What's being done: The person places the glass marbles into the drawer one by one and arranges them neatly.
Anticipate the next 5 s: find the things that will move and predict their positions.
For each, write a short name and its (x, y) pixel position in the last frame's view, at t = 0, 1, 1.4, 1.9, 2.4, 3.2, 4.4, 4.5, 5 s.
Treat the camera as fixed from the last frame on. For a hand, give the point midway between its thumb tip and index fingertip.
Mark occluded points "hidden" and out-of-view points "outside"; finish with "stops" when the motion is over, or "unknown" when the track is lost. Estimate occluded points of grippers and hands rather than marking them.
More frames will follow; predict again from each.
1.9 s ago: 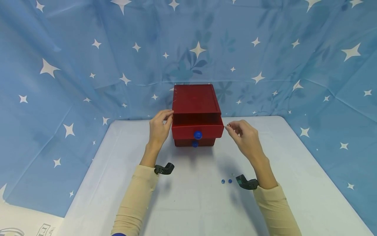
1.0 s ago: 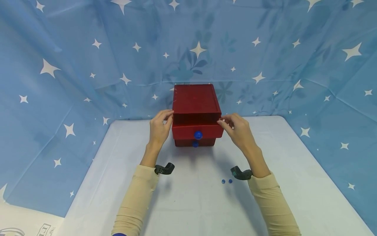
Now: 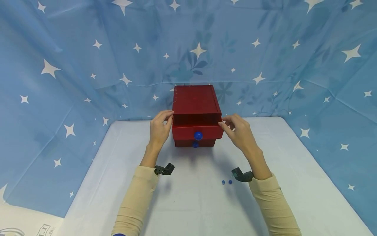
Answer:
right hand: (224, 123) (233, 127) (234, 133) (233, 139) (232, 146) (232, 155) (229, 170) (228, 171) (226, 177)

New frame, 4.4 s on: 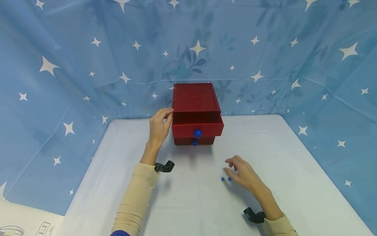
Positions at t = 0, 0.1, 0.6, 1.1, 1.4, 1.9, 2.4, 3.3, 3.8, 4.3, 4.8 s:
light blue glass marble: (223, 179) (223, 179) (223, 179) (223, 179) (223, 179) (223, 179) (223, 179) (225, 172) (225, 169) (227, 164) (227, 157)
right hand: (228, 167) (228, 168) (225, 174) (225, 179) (225, 180) (225, 182) (225, 181) (227, 174) (228, 171) (229, 165) (228, 160)

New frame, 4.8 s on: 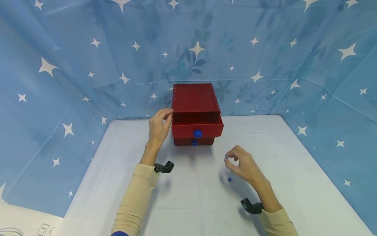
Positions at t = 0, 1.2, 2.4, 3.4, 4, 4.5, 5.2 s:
light blue glass marble: (227, 157) (223, 141) (217, 121) (212, 118) hidden hidden hidden
right hand: (228, 160) (226, 144) (220, 124) (215, 119) (218, 117) (224, 119) (228, 128)

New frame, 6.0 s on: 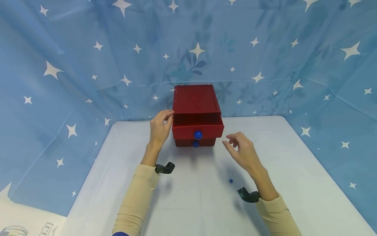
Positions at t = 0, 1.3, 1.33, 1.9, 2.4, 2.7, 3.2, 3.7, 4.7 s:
dark blue glass marble: (231, 181) (231, 181) (231, 181) (231, 181) hidden hidden hidden hidden (231, 172)
right hand: (229, 142) (231, 163) (231, 164) (231, 172) (231, 177) (231, 179) (232, 182) (232, 183) (234, 174)

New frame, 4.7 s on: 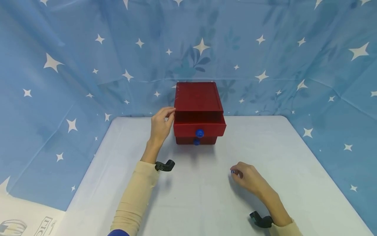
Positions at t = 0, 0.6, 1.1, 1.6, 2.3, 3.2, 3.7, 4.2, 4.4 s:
dark blue glass marble: (233, 172) (232, 161) (233, 155) (232, 146) (230, 134) (222, 119) (219, 117) hidden hidden
right hand: (235, 174) (234, 163) (235, 157) (235, 149) (232, 136) (224, 121) (221, 119) stops

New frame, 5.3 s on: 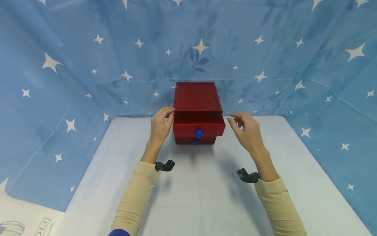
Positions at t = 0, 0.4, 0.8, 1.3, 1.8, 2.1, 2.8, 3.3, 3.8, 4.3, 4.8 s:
right hand: (233, 119) (238, 122) (241, 127) (241, 134) (241, 140) (240, 144) (240, 152) (239, 159) (238, 165) (236, 170) (235, 174)

